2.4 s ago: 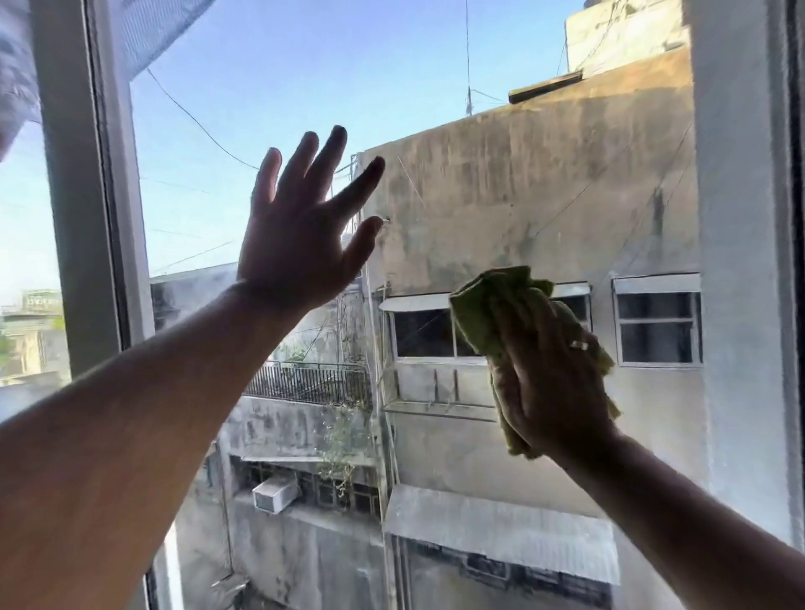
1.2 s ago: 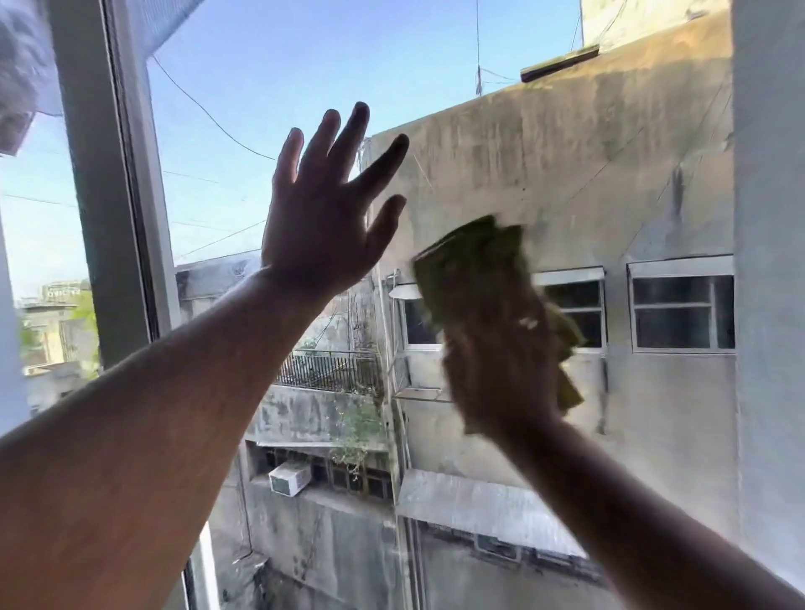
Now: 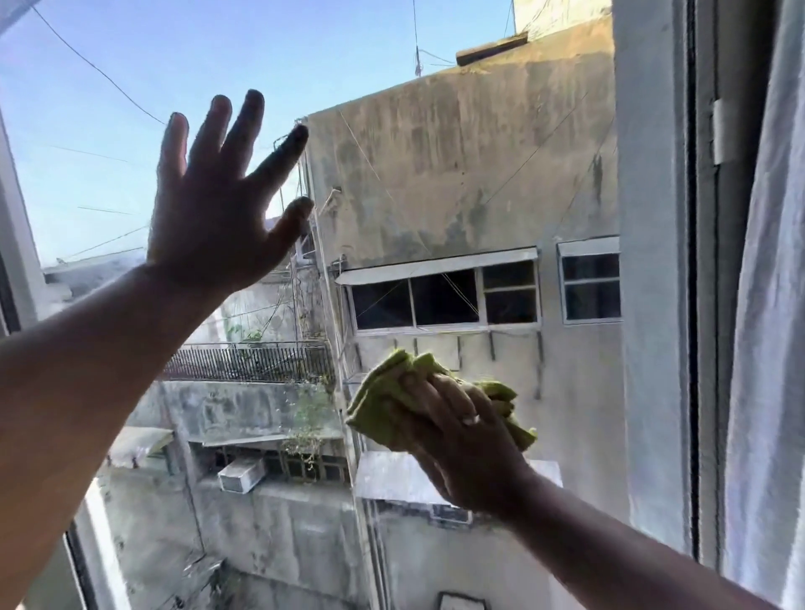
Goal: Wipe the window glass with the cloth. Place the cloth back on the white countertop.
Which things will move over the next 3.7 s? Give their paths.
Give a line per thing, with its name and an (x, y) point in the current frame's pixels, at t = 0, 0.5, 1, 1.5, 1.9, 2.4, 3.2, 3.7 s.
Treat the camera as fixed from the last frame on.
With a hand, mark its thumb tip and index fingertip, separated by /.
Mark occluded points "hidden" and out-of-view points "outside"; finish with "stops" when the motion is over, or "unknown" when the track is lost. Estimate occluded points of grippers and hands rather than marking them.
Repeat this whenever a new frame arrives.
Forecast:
green cloth: (434, 410) (502, 389) (270, 483) (309, 451) (436, 280) (584, 151) (397, 500) outside
left hand: (299, 196)/(287, 125) (301, 193)/(288, 121) (297, 189)/(288, 126) (296, 190)/(291, 126) (300, 192)/(297, 130) (296, 192)/(293, 129) (367, 506)/(320, 454) outside
right hand: (411, 429)/(388, 385) (478, 401)/(462, 360) (254, 511)/(194, 502) (302, 484)/(234, 447) (401, 299)/(405, 236) (550, 146)/(570, 97) (367, 505)/(384, 426) outside

